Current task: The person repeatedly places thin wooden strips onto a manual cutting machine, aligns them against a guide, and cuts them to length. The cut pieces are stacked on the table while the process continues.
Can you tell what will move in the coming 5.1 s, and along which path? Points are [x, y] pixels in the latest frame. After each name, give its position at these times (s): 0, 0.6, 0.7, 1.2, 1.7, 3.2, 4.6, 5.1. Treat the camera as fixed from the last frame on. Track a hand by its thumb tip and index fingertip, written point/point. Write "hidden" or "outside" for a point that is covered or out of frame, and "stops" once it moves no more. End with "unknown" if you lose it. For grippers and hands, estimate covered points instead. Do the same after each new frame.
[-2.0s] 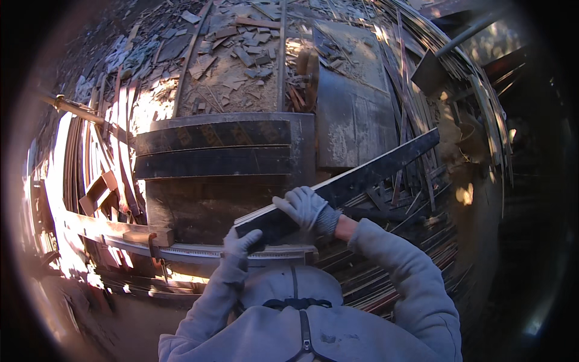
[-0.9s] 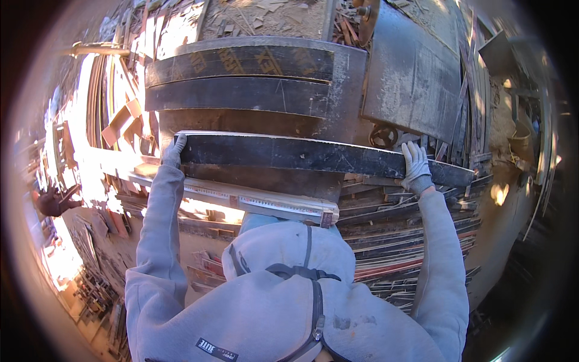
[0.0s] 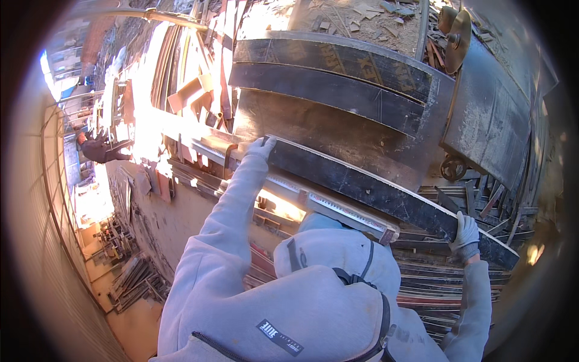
bundle of long black plywood strips: [380, 193] [376, 200] [375, 202] [372, 203] [391, 212] [403, 218] [391, 223] [408, 204]
metal sliding saw table with ruler fence: [330, 134] [330, 134] [330, 134] [330, 134] [330, 134] [330, 134] [330, 134] [343, 119]
left hand: [276, 137]/[271, 140] [337, 190]/[337, 167] [334, 189]/[335, 167] [330, 188]/[333, 167] [323, 186]/[325, 163] [361, 208]/[369, 183] [361, 206]/[363, 183] [372, 187]/[373, 169]
right hand: [453, 236]/[461, 209] [444, 241]/[453, 215] [442, 242]/[451, 216] [439, 242]/[449, 215] [443, 246]/[450, 217] [460, 248]/[463, 225] [513, 260]/[506, 263] [488, 245]/[482, 235]

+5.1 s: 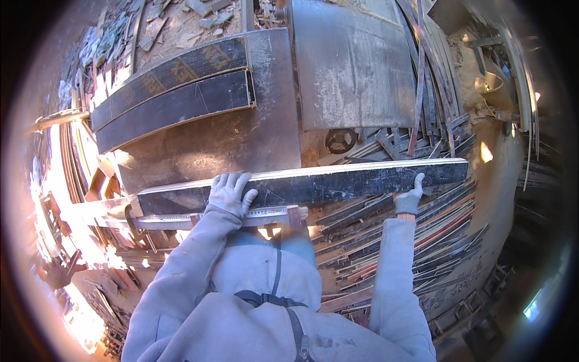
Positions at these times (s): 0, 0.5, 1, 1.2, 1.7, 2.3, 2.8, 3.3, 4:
bundle of long black plywood strips: [308, 186] [304, 171] [300, 166] [300, 164] [299, 160] [301, 157] [298, 158] [298, 156] [216, 161]
metal sliding saw table with ruler fence: [217, 140] [213, 127] [212, 110] [210, 109] [208, 106] [207, 105] [205, 107] [205, 108] [205, 100]
left hand: [256, 194]/[249, 177] [253, 176]/[247, 163] [252, 166]/[247, 157] [252, 161]/[247, 155] [251, 156]/[246, 151] [248, 155]/[244, 148] [247, 153]/[243, 147] [245, 149]/[241, 145] [247, 140]/[240, 137]
right hand: [422, 175]/[411, 169] [411, 167]/[395, 171] [275, 184]/[264, 203] [276, 185]/[265, 203] [276, 182]/[264, 201] [274, 180]/[262, 200] [273, 180]/[263, 201] [273, 178]/[262, 200] [273, 169]/[262, 188]

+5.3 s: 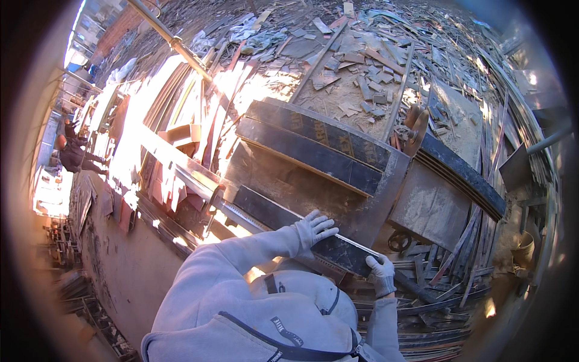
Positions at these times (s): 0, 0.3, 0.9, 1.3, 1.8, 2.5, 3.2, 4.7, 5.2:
bundle of long black plywood strips: [306, 231] [308, 239] [313, 135] [318, 135] stops
bundle of shorter black plywood strips with yellow lettering: [463, 174] [463, 174] [463, 174] [461, 172] [458, 181] [402, 241] [348, 230] [325, 239] [319, 249]
left hand: [314, 255]/[336, 228] [308, 252]/[331, 230] [312, 153]/[336, 126] [316, 188]/[321, 146] [316, 258]/[315, 227] [348, 239]/[339, 234] [281, 185]/[269, 188] [324, 238]/[326, 225] [315, 241]/[313, 229]
right hand: [367, 257]/[371, 253] [366, 261]/[375, 256] [426, 197]/[443, 188] [442, 179]/[455, 148] [443, 188]/[447, 161] [378, 254]/[373, 226] [393, 255]/[396, 234] [364, 275]/[372, 258] [402, 275]/[404, 274]

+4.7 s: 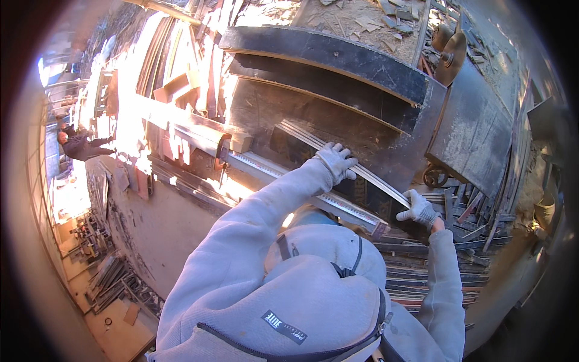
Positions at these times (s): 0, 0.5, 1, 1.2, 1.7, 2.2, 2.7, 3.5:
bundle of shorter black plywood strips with yellow lettering: [355, 178] [348, 187] [337, 183] [336, 184] [351, 187] [353, 187] [356, 188] [360, 192]
metal sliding saw table with ruler fence: [321, 125] [321, 125] [321, 125] [321, 125] [321, 125] [321, 125] [339, 118] [341, 108]
left hand: [354, 176]/[354, 160] [343, 182]/[339, 166] [326, 176]/[322, 158] [338, 184]/[340, 163] [338, 187]/[343, 169] [334, 185]/[338, 166] [352, 188]/[352, 168] [361, 180]/[357, 163]
right hand: [398, 218]/[405, 196] [435, 215]/[436, 214] [425, 209]/[424, 208] [422, 207]/[418, 207] [407, 219]/[410, 218] [404, 219]/[411, 217] [411, 212]/[417, 213] [368, 202]/[352, 211]

